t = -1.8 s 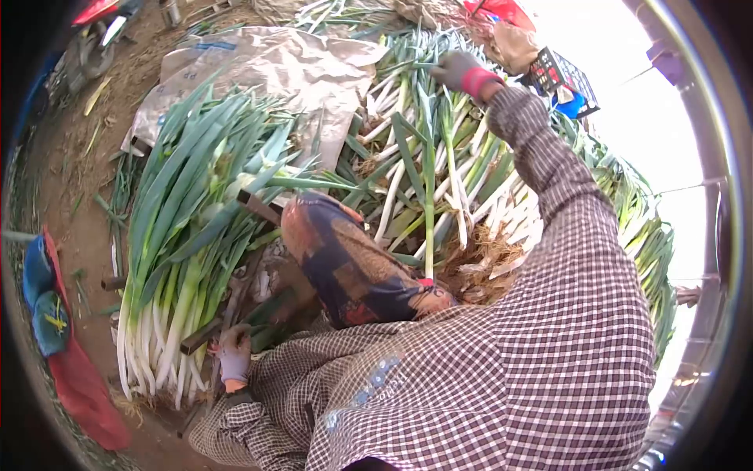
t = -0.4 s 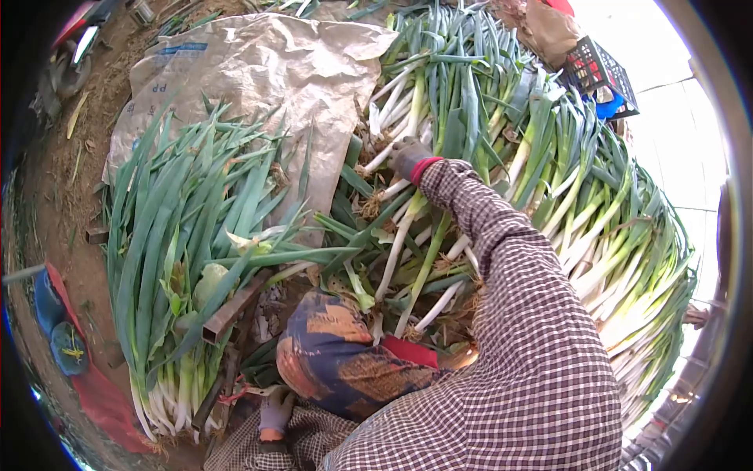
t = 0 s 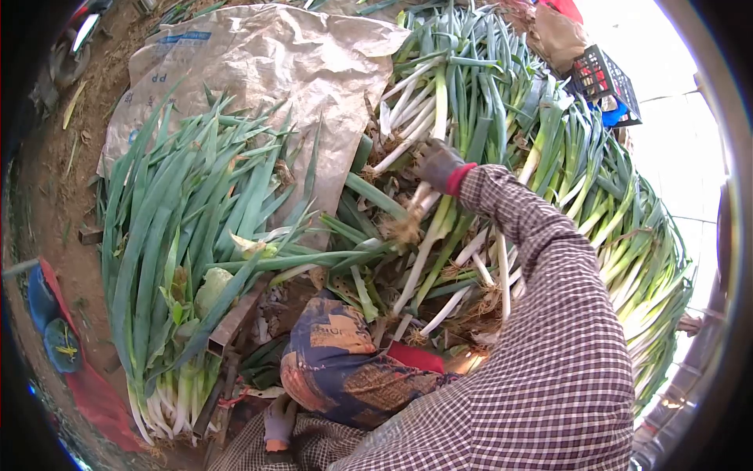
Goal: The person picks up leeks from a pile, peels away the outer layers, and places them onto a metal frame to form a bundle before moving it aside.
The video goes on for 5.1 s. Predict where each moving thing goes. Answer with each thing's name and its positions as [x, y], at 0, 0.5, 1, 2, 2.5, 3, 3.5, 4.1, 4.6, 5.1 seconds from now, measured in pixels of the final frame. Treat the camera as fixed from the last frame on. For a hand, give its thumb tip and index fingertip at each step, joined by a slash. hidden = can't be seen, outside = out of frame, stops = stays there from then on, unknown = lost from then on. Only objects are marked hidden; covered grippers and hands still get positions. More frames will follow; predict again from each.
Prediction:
pair of leeks with roots: [439, 132] [418, 119] [463, 208] outside outside outside outside outside outside [146, 421]
left hand: [295, 402]/[291, 399] [296, 401]/[290, 396] [288, 411]/[283, 405] outside outside unknown
right hand: [432, 172]/[426, 171] [406, 161]/[390, 155] [448, 248]/[432, 244] unknown

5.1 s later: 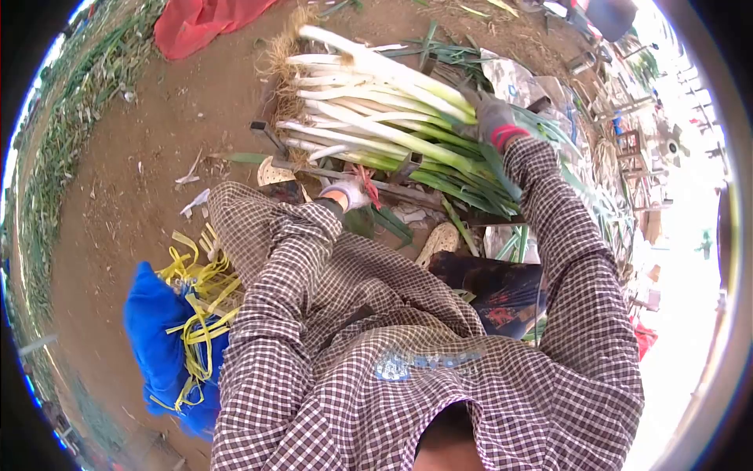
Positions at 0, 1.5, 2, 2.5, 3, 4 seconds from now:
left hand: [374, 198]/[367, 184] [315, 139]/[318, 138] [313, 138]/[315, 142] [317, 141]/[304, 152] [302, 133]/[295, 148] [393, 101]/[393, 105]
right hand: [462, 120]/[466, 87] [440, 173]/[427, 155] [472, 187]/[458, 169] [460, 189]/[452, 178] [459, 188]/[454, 175] [477, 161]/[474, 140]

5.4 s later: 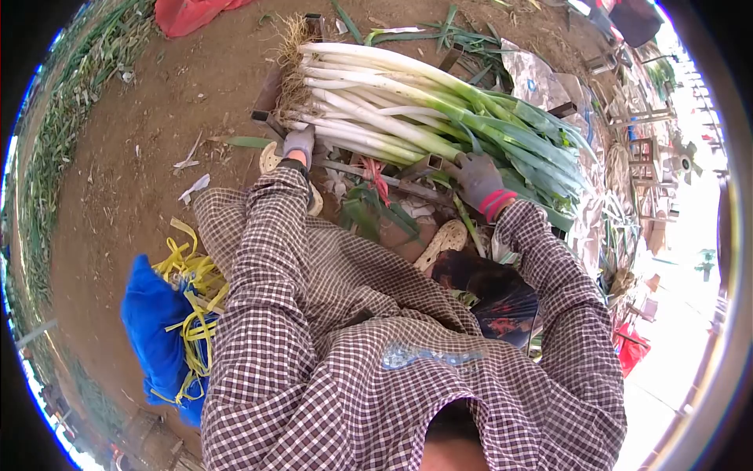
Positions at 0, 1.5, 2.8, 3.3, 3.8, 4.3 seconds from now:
long leek with green leaves: [418, 137] [439, 115] hidden hidden [567, 46] [412, 132]
left hand: [315, 123]/[314, 129] [346, 140]/[342, 130] [385, 128]/[389, 92] [389, 139]/[389, 88] [387, 132]/[390, 89] [345, 139]/[341, 126]
right hand: [459, 184]/[443, 161] [457, 144]/[445, 124] unknown

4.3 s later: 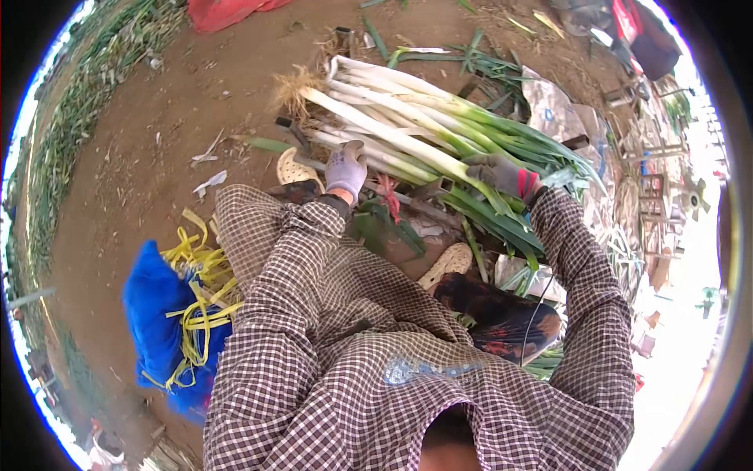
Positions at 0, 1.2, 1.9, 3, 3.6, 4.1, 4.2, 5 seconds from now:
long leek with green leaves: [429, 154] [471, 179] [422, 155] stops
left hand: [364, 154]/[361, 140] [407, 176]/[423, 162] [392, 171]/[403, 158] [382, 134]/[387, 119] [386, 153]/[393, 133] [381, 150]/[388, 136] [382, 150]/[388, 136] [355, 93]/[350, 82]
right hand: [469, 171]/[460, 169] [501, 215]/[504, 188] [487, 221]/[487, 199] [446, 162]/[440, 144] [495, 151]/[492, 144] [490, 162]/[488, 156] [482, 165]/[479, 159] [456, 142]/[462, 121]

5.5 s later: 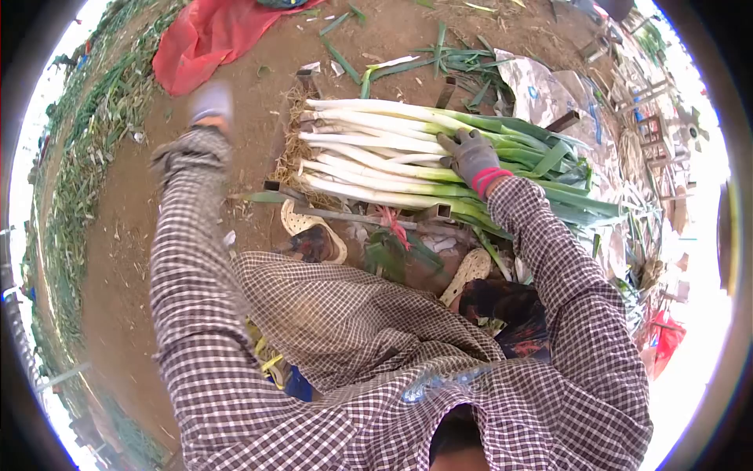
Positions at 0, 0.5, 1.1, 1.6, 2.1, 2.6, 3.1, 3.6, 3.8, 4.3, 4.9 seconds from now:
thin pale leek: hidden hidden hidden [567, 379] [567, 379] [579, 375] [557, 358] [553, 365] [563, 371] stops
straight rootless leek: hidden hidden hidden hidden [580, 376] [580, 376] [580, 376] [580, 376] [580, 376] [554, 369] [580, 348]
left hand: [225, 100]/[221, 97] [385, 117]/[374, 103] [373, 128]/[367, 110] [367, 124]/[358, 105] [433, 107]/[426, 87] [606, 297]/[616, 295] [575, 356]/[581, 352] [560, 364]/[564, 358] [562, 364]/[567, 358] [564, 347]/[568, 342] [581, 336]/[587, 334]
right hand: [445, 159]/[441, 135] [442, 162]/[454, 124] [440, 177]/[449, 129] [567, 170]/[578, 160] [584, 373]/[575, 380] [568, 379]/[563, 381] [533, 354]/[525, 357] [530, 361]/[528, 360] [542, 374]/[556, 366] [538, 357]/[538, 350] [569, 337]/[569, 331]

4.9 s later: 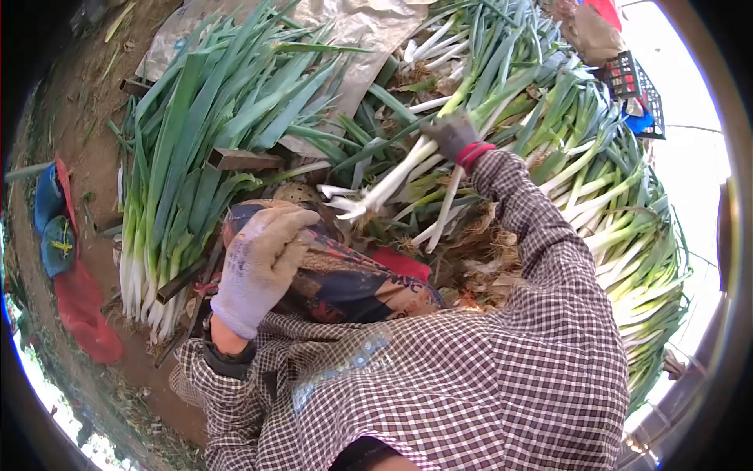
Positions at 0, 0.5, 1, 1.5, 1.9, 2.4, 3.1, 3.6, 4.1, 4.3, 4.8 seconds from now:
curved leek with roots: [424, 144] hidden hidden hidden hidden hidden hidden [652, 298] [199, 118] [156, 232] [79, 338]
straight rootless leek: [418, 162] hidden hidden [131, 447] outside [134, 452] outside [660, 176] [469, 194] [442, 198] [477, 72]
left hand: [299, 238]/[312, 215] [386, 209]/[382, 134] [262, 3]/[307, 5] unknown

